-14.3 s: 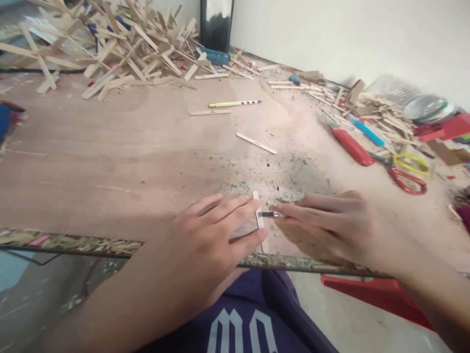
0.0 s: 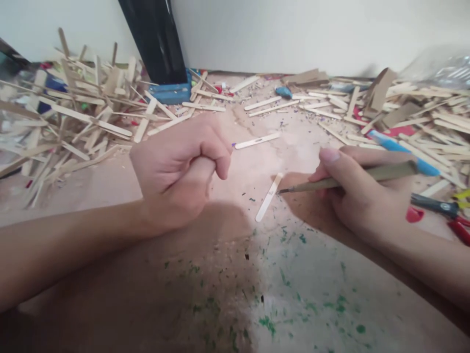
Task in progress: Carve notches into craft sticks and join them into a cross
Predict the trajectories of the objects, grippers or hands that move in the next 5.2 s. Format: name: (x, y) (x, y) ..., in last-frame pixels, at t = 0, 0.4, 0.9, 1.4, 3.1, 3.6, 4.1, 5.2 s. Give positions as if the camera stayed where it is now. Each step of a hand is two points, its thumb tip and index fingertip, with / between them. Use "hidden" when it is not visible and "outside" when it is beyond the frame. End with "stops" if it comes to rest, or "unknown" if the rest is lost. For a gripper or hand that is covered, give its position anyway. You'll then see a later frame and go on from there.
craft knife with olive handle: (345, 179) (347, 177) (350, 178) (352, 184) hidden (310, 192) (311, 194) hidden
wooden craft stick: (269, 197) (269, 197) (277, 192) stops
left hand: (220, 144)/(222, 182) (225, 168)/(232, 197) (261, 204)/(267, 207) (263, 200)/(265, 205) (264, 207)/(263, 211) unknown
right hand: (316, 150)/(313, 185) (318, 150)/(313, 185) (318, 148)/(319, 189) (318, 158)/(325, 198) unknown

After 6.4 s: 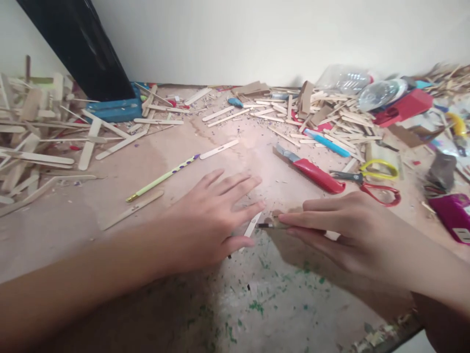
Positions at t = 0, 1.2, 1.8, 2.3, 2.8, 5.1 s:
craft knife with olive handle: (283, 225) (274, 227) (273, 226) (270, 222) (280, 221) (275, 219)
wooden craft stick: (250, 228) (249, 227) (248, 228) (242, 227) (253, 222) (251, 217)
left hand: (252, 233)/(262, 204) (256, 246)/(253, 202) (258, 249)/(254, 202) (257, 242)/(249, 199) (234, 217)/(239, 226) (229, 224)/(230, 235)
right hand: (298, 227)/(275, 230) (306, 242)/(272, 223) (303, 237)/(274, 225) (296, 226)/(269, 221) (307, 226)/(279, 219) (296, 223)/(271, 217)

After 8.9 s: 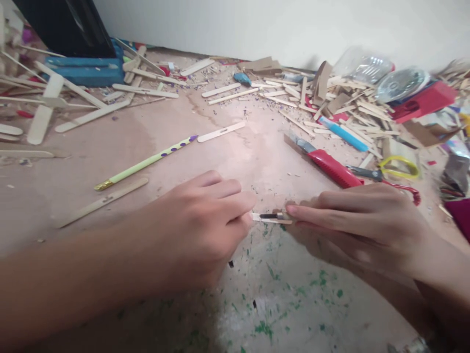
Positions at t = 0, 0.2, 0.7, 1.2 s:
right hand: (313, 222)/(286, 215) (315, 218)/(289, 212) (315, 228)/(289, 217) (318, 230)/(289, 218)

